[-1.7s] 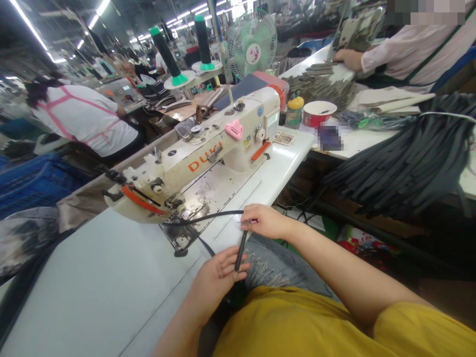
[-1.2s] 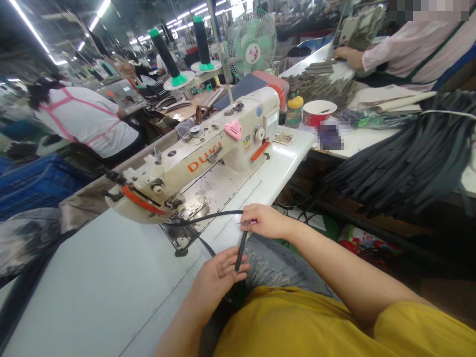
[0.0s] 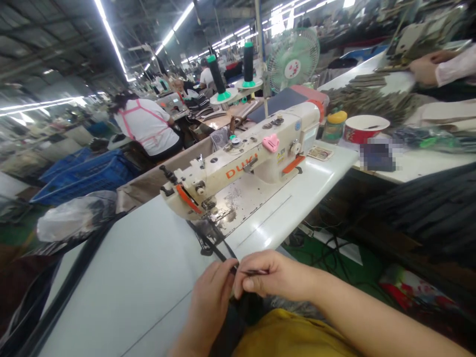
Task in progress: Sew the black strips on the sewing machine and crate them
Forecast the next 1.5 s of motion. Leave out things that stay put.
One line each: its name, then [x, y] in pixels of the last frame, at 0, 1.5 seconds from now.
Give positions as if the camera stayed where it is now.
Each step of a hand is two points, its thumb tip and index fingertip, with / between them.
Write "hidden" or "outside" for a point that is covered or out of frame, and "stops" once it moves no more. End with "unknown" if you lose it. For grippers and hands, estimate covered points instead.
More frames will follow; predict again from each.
black strip: [221, 256] [235, 257]
small thread snips: [254, 273] [252, 262]
left hand: [229, 275]/[234, 262] [228, 246]/[231, 237]
right hand: [244, 283]/[239, 290] [243, 266]/[246, 268]

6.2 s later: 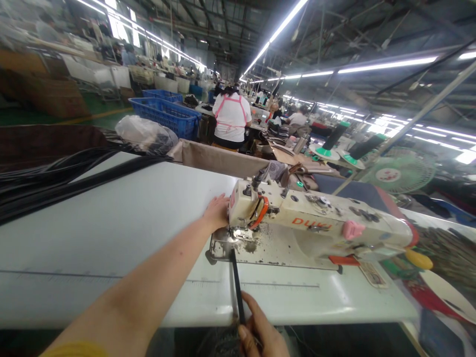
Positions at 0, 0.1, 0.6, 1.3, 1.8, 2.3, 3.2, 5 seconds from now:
black strip: hidden hidden hidden hidden [209, 186] [178, 201] [152, 199] outside
black strip: [238, 288] [236, 287] [233, 269] [232, 258] [232, 247] [231, 237] [231, 234] hidden
small thread snips: hidden [250, 323] [243, 295] [243, 286] [224, 269] [206, 250] [227, 279] hidden
left hand: [233, 215]/[233, 201] [233, 214]/[232, 201] [228, 215]/[232, 215] [228, 209]/[229, 206] [213, 207]/[207, 210] [185, 237]/[181, 235] [82, 231]/[90, 222] outside
right hand: [239, 320]/[242, 286] [237, 315]/[239, 282] [235, 290]/[233, 269] [239, 282]/[236, 262] [220, 273]/[217, 278] [208, 237]/[199, 254] [236, 277]/[233, 255] unknown

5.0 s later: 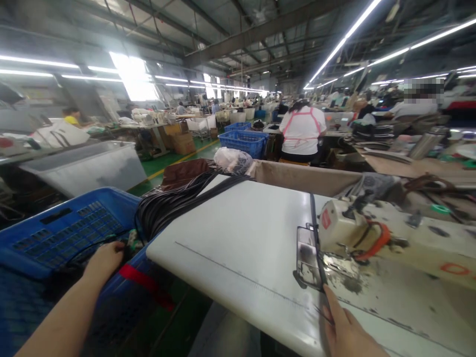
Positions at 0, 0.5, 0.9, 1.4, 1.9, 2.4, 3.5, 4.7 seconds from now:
black strip: hidden [318, 268] [326, 312] [324, 305] [323, 293] [320, 276] [313, 203] [311, 201]
small thread snips: hidden [317, 318] [345, 333] [356, 336] [356, 336] [356, 334] [359, 337] [361, 336]
left hand: [121, 248]/[124, 249] [259, 258]/[265, 251] [311, 291]/[322, 283] [325, 313]/[326, 278] [322, 307]/[329, 277] [322, 307]/[328, 276] [317, 289]/[320, 270] [308, 248]/[317, 247]

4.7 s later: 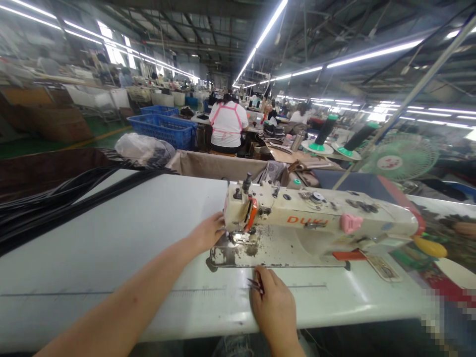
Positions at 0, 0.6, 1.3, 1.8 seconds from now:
black strip: [227, 186] [216, 194] [196, 204] [201, 209]
left hand: [224, 229]/[232, 226] [227, 232]/[233, 225] [218, 242]/[223, 240] [222, 251]/[226, 246]

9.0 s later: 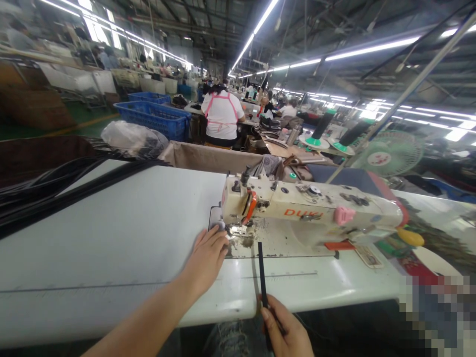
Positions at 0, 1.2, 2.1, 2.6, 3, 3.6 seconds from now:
black strip: [225, 184] hidden [222, 182] [197, 182] [168, 201] [157, 207]
black strip: [263, 281] [230, 257] [230, 252] [228, 243] [226, 239] [226, 239]
small thread snips: [276, 317] [240, 286] [241, 279] [224, 266] [203, 254] [201, 253]
right hand: [263, 309]/[259, 294] [233, 281]/[230, 263] [237, 276]/[233, 256] [220, 267]/[216, 261] [204, 244]/[196, 260] [191, 257]/[197, 262]

